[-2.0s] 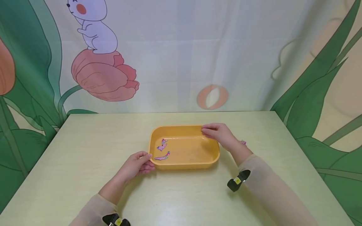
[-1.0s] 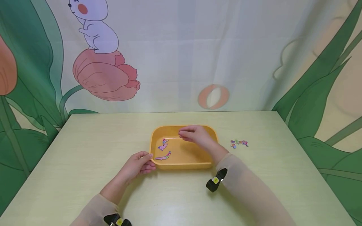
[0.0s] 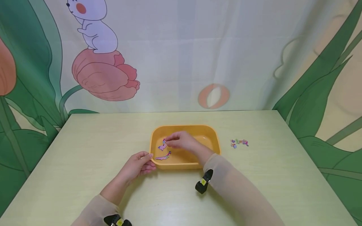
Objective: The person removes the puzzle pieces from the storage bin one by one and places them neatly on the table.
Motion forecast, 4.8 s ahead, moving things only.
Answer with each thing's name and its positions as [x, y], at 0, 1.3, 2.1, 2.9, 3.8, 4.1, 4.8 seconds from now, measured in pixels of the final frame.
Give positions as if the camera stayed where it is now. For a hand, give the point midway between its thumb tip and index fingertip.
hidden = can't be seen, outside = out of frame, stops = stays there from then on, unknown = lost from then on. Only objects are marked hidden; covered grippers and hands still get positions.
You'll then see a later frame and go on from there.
long curved pink puzzle piece: [164, 158] [164, 155] [162, 153] [170, 149] [177, 148] [179, 148] [184, 146]
right hand: [167, 140] [172, 152] [169, 148] [177, 143] [184, 142] [186, 142] [191, 140]

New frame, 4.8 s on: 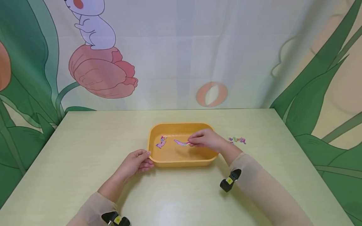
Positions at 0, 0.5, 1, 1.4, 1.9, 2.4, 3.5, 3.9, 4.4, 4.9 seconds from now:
long curved pink puzzle piece: [182, 144] [188, 142] [194, 141] [198, 141] [202, 139] [209, 139] [229, 139] [237, 139] [244, 140] [242, 143]
right hand: [189, 138] [194, 137] [200, 136] [203, 136] [208, 135] [213, 135] [232, 136] [241, 137] [246, 138] [244, 140]

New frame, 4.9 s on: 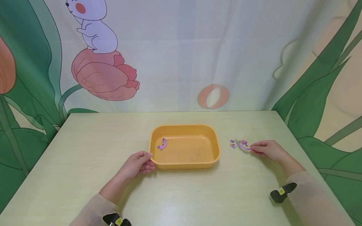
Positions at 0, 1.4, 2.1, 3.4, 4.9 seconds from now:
right hand: [246, 144] [243, 143] [231, 133] [183, 132] [167, 142]

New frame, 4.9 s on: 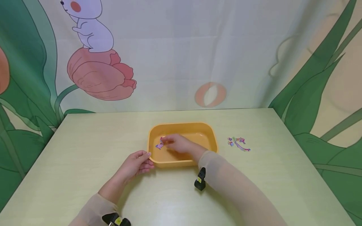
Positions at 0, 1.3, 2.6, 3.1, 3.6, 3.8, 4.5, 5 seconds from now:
wide pink and purple puzzle piece: [160, 145] [160, 154] [171, 145] [184, 142] [193, 140] [195, 140] [202, 138] [209, 138]
right hand: [165, 141] [164, 151] [174, 141] [187, 138] [194, 136] [197, 137] [204, 135] [208, 135]

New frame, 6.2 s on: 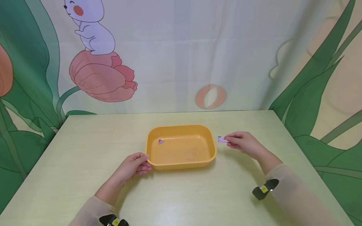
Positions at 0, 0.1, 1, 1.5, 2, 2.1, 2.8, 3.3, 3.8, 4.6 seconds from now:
wide pink and purple puzzle piece: [223, 139] [225, 139] [239, 139] [243, 142] [245, 146] stops
right hand: [222, 136] [224, 137] [238, 136] [241, 139] [243, 143] [243, 143] [244, 143] [244, 143] [243, 143] [239, 138]

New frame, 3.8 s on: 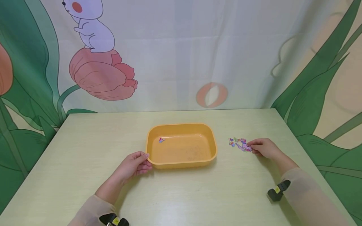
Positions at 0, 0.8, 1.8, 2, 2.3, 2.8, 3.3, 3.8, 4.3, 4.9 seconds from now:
right hand: [244, 142] [240, 137] [215, 132] [210, 131] [202, 129] [188, 126] [175, 119] [164, 119] [161, 133] [162, 140]

